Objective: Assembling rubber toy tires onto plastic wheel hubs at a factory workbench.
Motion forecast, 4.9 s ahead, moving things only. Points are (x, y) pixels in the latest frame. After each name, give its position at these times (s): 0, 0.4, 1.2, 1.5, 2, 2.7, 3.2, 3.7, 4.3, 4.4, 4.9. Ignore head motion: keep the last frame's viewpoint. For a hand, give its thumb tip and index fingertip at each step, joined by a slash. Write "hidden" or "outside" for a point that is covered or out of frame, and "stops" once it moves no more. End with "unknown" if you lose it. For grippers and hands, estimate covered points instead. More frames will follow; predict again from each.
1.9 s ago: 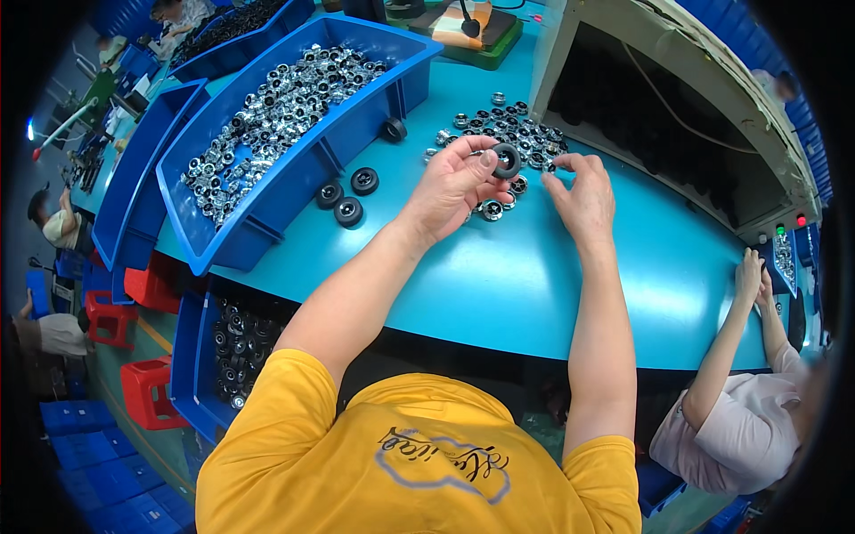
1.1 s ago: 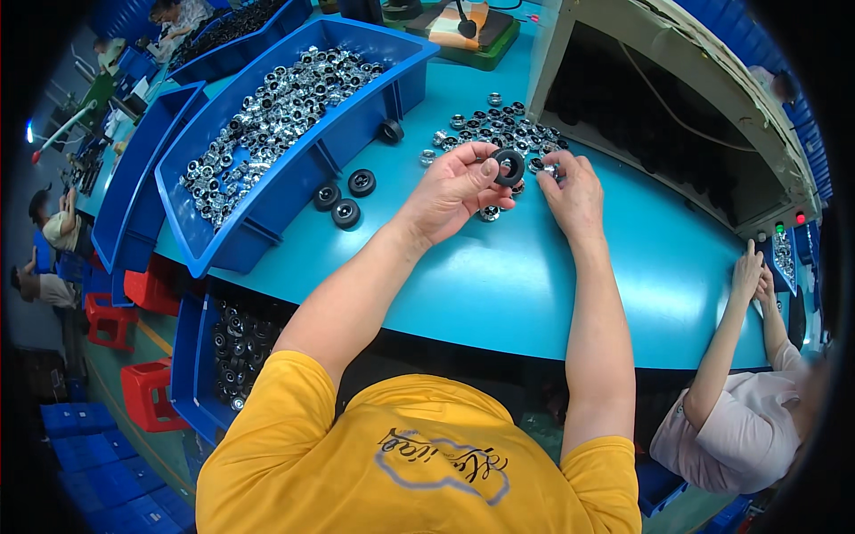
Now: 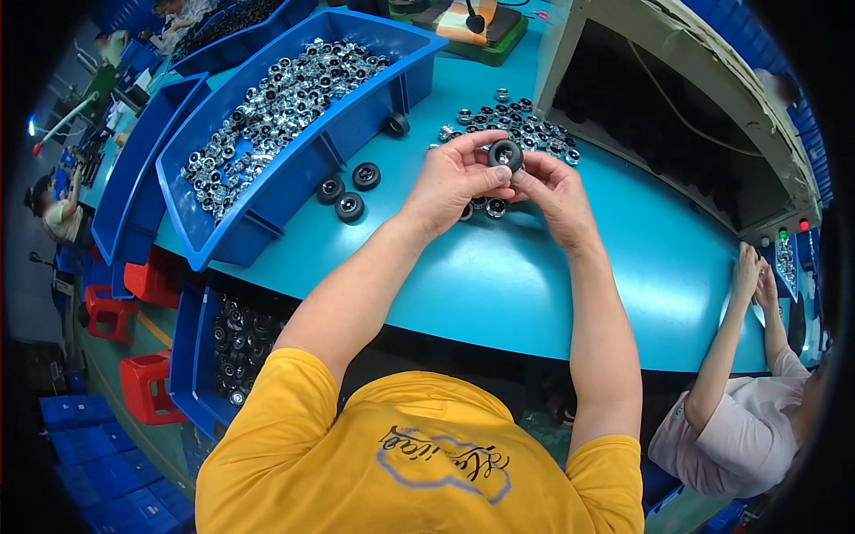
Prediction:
black rubber toy tire: (505, 156) (505, 157) (499, 152) (500, 152) (509, 160) (498, 166) (489, 170) (505, 172) (508, 180) (511, 181) (504, 169)
chrome wheel hub: (535, 166) (524, 166) (529, 158) (526, 158) (518, 164) (498, 165) (494, 166) (509, 170) (514, 176) (513, 174) (508, 166)
left hand: (507, 172)/(506, 138) (506, 171)/(506, 134) (477, 138)/(510, 132) (480, 141)/(512, 134) (497, 158)/(518, 139) (508, 163)/(516, 152) (500, 164)/(511, 157) (512, 193)/(519, 146) (509, 201)/(525, 154) (512, 201)/(525, 155) (517, 189)/(522, 145)
right hand: (512, 172)/(508, 157) (514, 174)/(513, 153) (522, 171)/(532, 149) (520, 174)/(527, 150) (511, 180)/(525, 159) (530, 166)/(535, 143) (503, 184)/(504, 168) (509, 173)/(509, 160) (511, 178)/(516, 171) (512, 176)/(516, 170) (517, 169)/(513, 159)

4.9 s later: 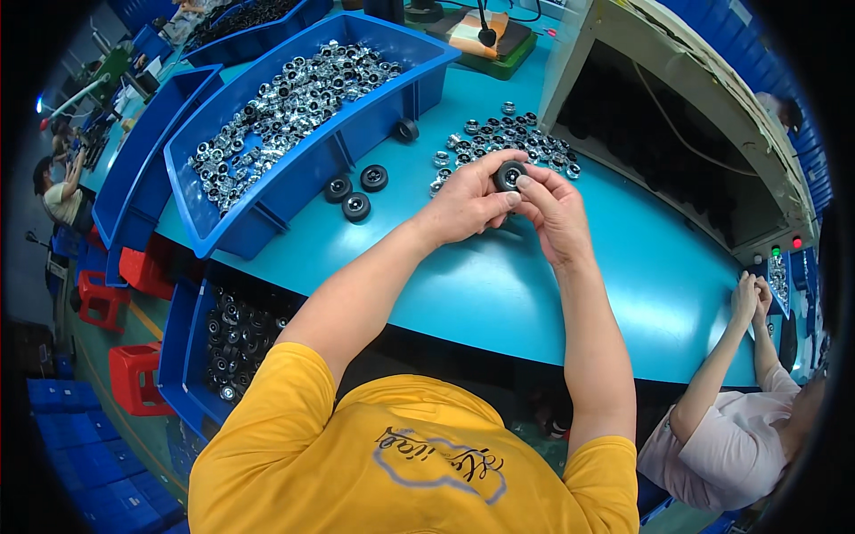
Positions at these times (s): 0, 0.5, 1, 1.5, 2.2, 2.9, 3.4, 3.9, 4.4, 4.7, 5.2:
black rubber toy tire: (510, 176) (516, 179) hidden hidden hidden hidden (381, 169) stops
black rubber toy tire: hidden hidden hidden hidden hidden (585, 132) (500, 159) (505, 163) stops
black toy wheel with chrome hub: (406, 131) (406, 131) hidden hidden (406, 131) (396, 145) (388, 156) stops
left hand: (519, 198)/(526, 157) (519, 201)/(528, 166) (407, 153)/(411, 125) (422, 153)/(432, 131) (404, 156)/(415, 138) (439, 140)/(443, 123) (494, 158)/(505, 166) (498, 160)/(505, 172) (509, 174)/(499, 160) (514, 188)/(506, 150) (515, 188)/(505, 153)
right hand: (520, 179)/(516, 169) (535, 175)/(525, 172) (609, 166)/(607, 169) (519, 121)/(516, 114) (498, 153)/(502, 142) (577, 136)/(581, 125) (510, 180)/(516, 159) (519, 174)/(519, 159) (510, 179)/(511, 171) (522, 173)/(507, 166) (523, 173)/(508, 171)

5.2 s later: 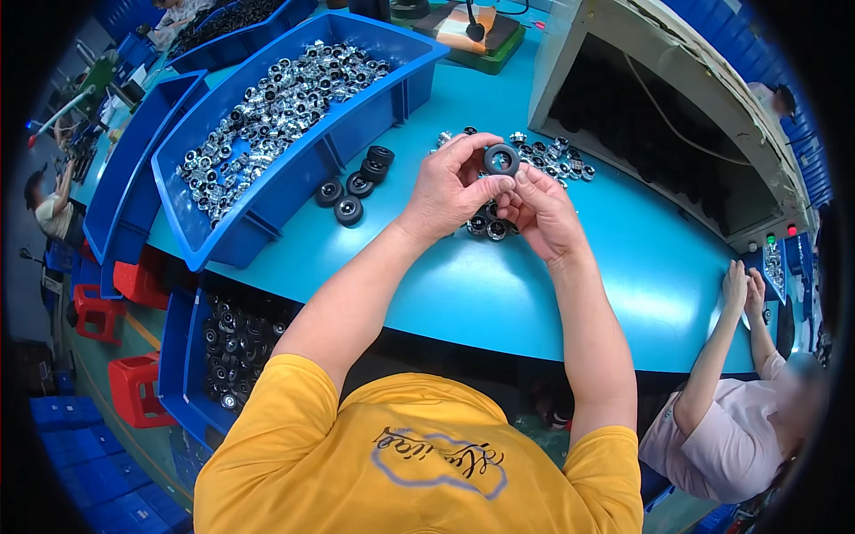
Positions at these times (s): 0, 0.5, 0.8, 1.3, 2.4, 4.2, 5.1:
chrome wheel hub: (586, 172) (587, 175) (590, 162) (525, 170) (498, 173) hidden (496, 153)
left hand: (510, 185)/(500, 150) (512, 188)/(502, 146) (509, 183)/(500, 144) (506, 186)/(505, 147) (495, 174)/(506, 156) (497, 167)/(512, 153) (506, 175)/(507, 153)
right hand: (518, 169)/(502, 167) (582, 182)/(588, 168) (580, 170)/(590, 152) (519, 186)/(524, 156) (506, 179)/(504, 166) (508, 167)/(504, 162) (518, 177)/(522, 142)

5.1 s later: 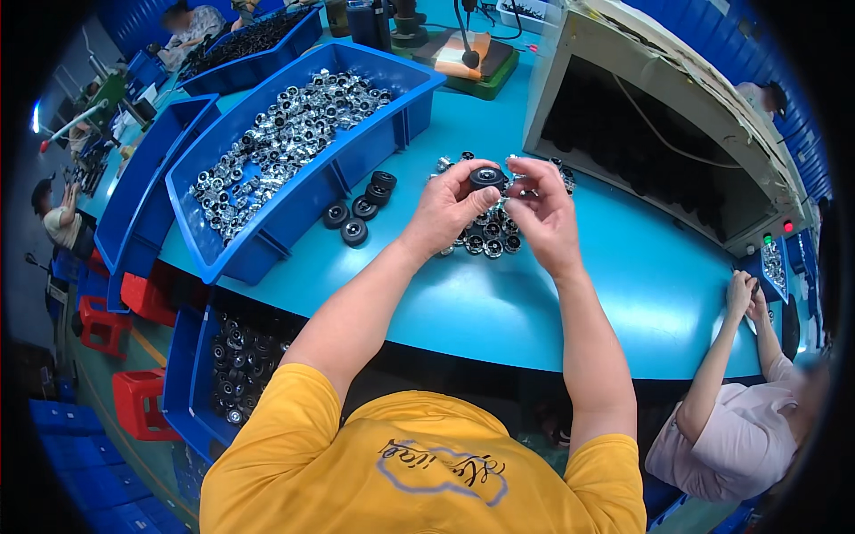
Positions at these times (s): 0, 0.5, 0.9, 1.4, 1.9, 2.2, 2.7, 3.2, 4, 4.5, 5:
black rubber toy tire: (486, 178) (498, 190) (496, 186) (442, 150) (419, 155) (407, 158) (390, 162) stops
chrome wheel hub: (486, 175) (500, 190) (498, 186) (441, 149) hidden hidden hidden hidden hidden hidden hidden
black rubber toy tire: hidden hidden hidden hidden hidden hidden hidden (555, 133) (494, 179) stops
left hand: (498, 195)/(499, 174) (485, 174)/(501, 174) (501, 198)/(507, 169) (450, 166)/(439, 139) (406, 180)/(391, 156) (397, 177)/(392, 150) (455, 181)/(458, 164) (469, 171)/(466, 158) (477, 183)/(492, 181) (475, 179)/(493, 181) (472, 176)/(489, 179)
right hand: (509, 196)/(511, 164) (507, 192)/(500, 184) (508, 190)/(502, 183) (580, 167)/(577, 165) (569, 169)/(572, 163) (429, 173)/(431, 152) (549, 145)/(546, 143) (553, 145)/(559, 143) (517, 170)/(504, 172) (513, 173)/(503, 175) (510, 176)/(501, 172)

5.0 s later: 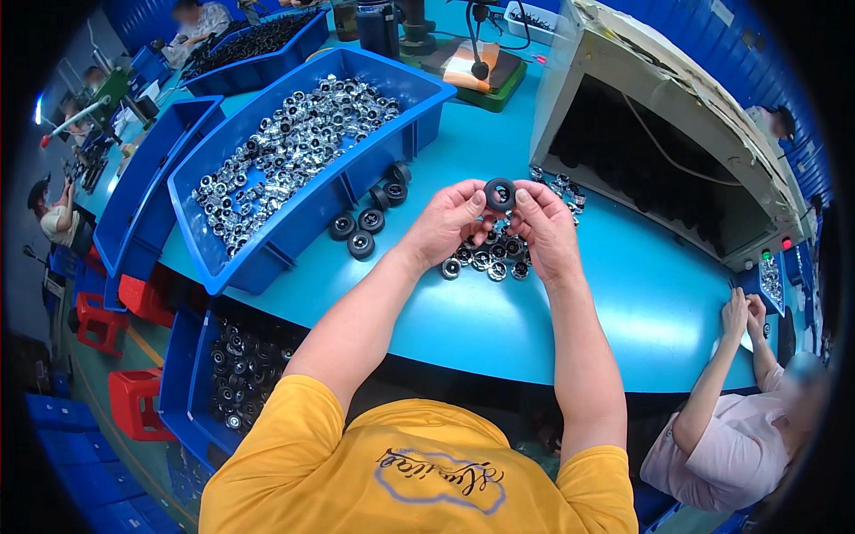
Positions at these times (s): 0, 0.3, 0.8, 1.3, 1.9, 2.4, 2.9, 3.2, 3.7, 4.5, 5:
black rubber toy tire: (500, 195) (500, 196) (490, 193) (487, 199) (482, 192) (488, 199) (493, 201) (491, 198) (492, 199) (501, 206) (494, 204)
chrome wheel hub: hidden hidden (571, 245) (571, 245) (573, 240) (516, 204) (509, 205) (506, 209) (510, 210) (507, 210) (494, 207)
left hand: (482, 192)/(499, 195) (483, 192)/(497, 196) (503, 215)/(488, 202) (507, 220)/(490, 181) (502, 214)/(485, 178) (502, 221)/(498, 183) (508, 223)/(500, 184) (507, 222)/(499, 183) (508, 221)/(499, 181) (515, 232)/(514, 188) (502, 203)/(510, 190)
right hand: (520, 192)/(510, 188) (519, 193)/(510, 187) (508, 198)/(500, 196) (509, 198)/(495, 198) (570, 253)/(580, 236) (510, 220)/(516, 193) (507, 216)/(511, 193) (506, 220)/(511, 198) (507, 221)/(512, 195) (507, 218)/(513, 203) (521, 196)/(513, 184)

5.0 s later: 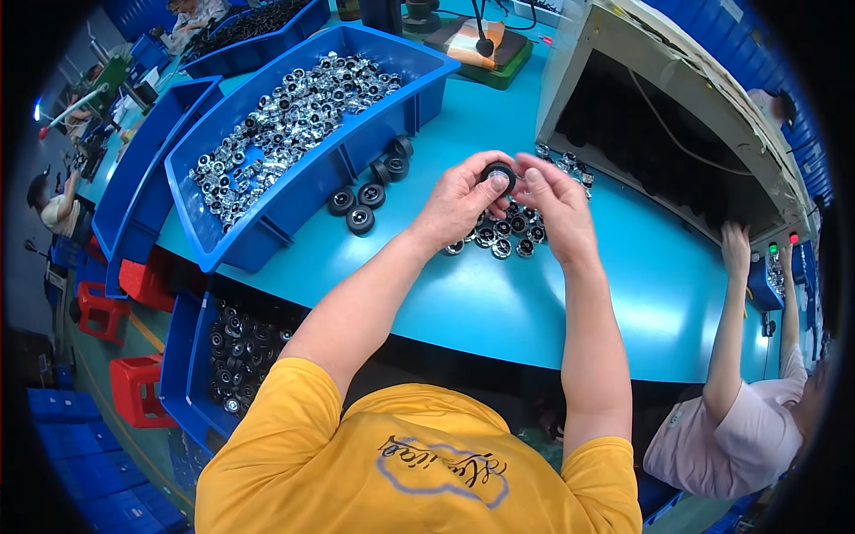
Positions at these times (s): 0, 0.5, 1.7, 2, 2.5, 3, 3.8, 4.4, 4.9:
black rubber toy tire: (498, 179) (493, 180) (512, 185) (508, 186) (508, 185) (508, 185) (507, 180) (507, 177) (518, 175)
chrome wheel hub: (498, 179) (493, 178) (511, 181) (511, 184) hidden hidden hidden (510, 177) (524, 176)
left hand: (507, 177)/(515, 165) (502, 181)/(509, 165) (505, 205)/(516, 162) (507, 203)/(519, 165) (510, 201)/(518, 163) (509, 198)/(519, 161) (506, 180)/(516, 164) (512, 196)/(514, 161) (512, 184)/(517, 155)
right hand: (526, 171)/(517, 159) (507, 181)/(499, 172) (507, 184)/(511, 178) (511, 179)/(511, 175) (512, 174)/(510, 171) (514, 179)/(511, 170) (514, 177)/(514, 171) (514, 173)/(514, 167) (524, 171)/(518, 163)

